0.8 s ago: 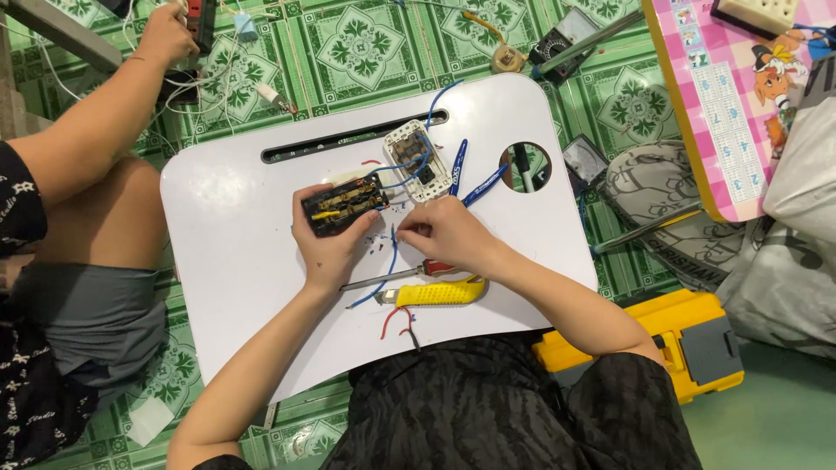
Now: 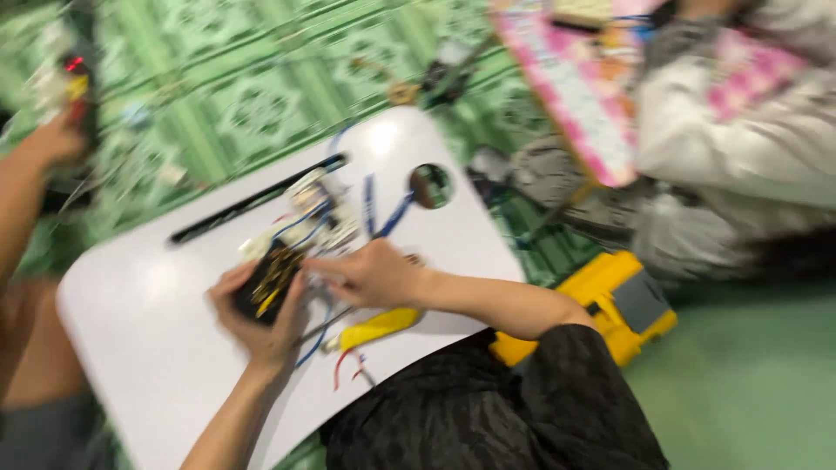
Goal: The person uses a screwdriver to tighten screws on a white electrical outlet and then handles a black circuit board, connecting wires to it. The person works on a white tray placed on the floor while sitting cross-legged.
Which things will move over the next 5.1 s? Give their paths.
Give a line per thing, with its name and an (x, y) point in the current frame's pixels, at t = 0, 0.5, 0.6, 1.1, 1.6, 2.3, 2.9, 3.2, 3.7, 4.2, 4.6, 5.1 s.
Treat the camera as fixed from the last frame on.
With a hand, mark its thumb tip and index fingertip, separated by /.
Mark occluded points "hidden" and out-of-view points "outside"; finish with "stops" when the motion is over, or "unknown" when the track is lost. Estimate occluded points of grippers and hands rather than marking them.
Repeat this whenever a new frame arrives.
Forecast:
black socket block with brass contacts: (269, 283) (269, 279) (270, 280) (267, 278) (267, 280) (251, 265) stops
screwdriver with red and black handle: (337, 317) (337, 317) (337, 317) (337, 317) (337, 317) (370, 302) (362, 260) (286, 226) (206, 246) (190, 254) (190, 249) (188, 256)
left hand: (304, 278)/(247, 280) (301, 275)/(245, 274) (300, 274)/(246, 274) (298, 274)/(243, 275) (298, 275)/(245, 274) (282, 267)/(223, 244) (283, 273)/(220, 238) (285, 281)/(223, 237) (289, 279)/(230, 235) stops
right hand: (330, 280)/(299, 258) (325, 284)/(298, 257) (324, 284)/(298, 257) (323, 283)/(296, 256) (323, 282)/(297, 256) (372, 315)/(372, 285) (421, 259)/(409, 225) (329, 157)/(346, 103) (252, 202)/(262, 136) (243, 201)/(253, 139) (240, 201)/(244, 137) (236, 208)/(236, 145)

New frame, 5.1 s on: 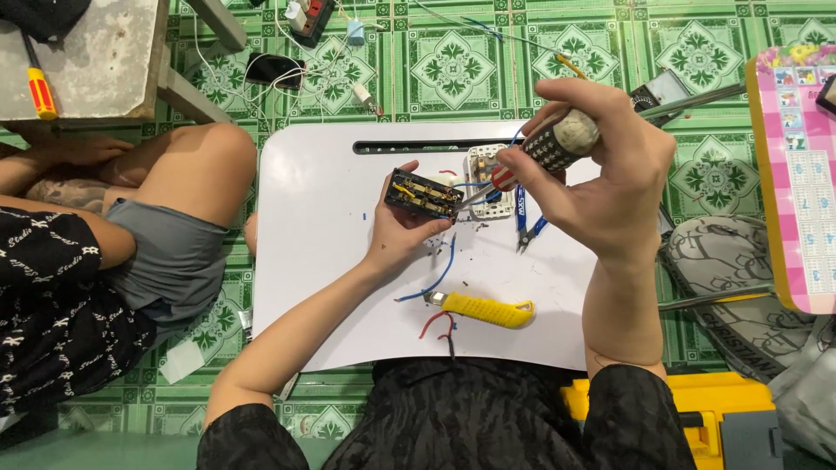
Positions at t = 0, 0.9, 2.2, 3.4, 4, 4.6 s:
black socket block with brass contacts: (423, 196) (424, 195) (430, 199) (444, 205) (453, 217) (440, 227)
screwdriver with red and black handle: (517, 168) (515, 175) (522, 200) (500, 229) (550, 205) (550, 205)
left hand: (448, 224)/(419, 166) (443, 220)/(425, 174) (450, 226)/(429, 181) (446, 221)/(445, 191) (450, 230)/(459, 200) (442, 250)/(440, 231)
right hand: (497, 146)/(547, 91) (486, 178)/(534, 93) (517, 208)/(523, 165) (499, 225)/(490, 194) (472, 226)/(475, 228) (468, 219)/(464, 217)

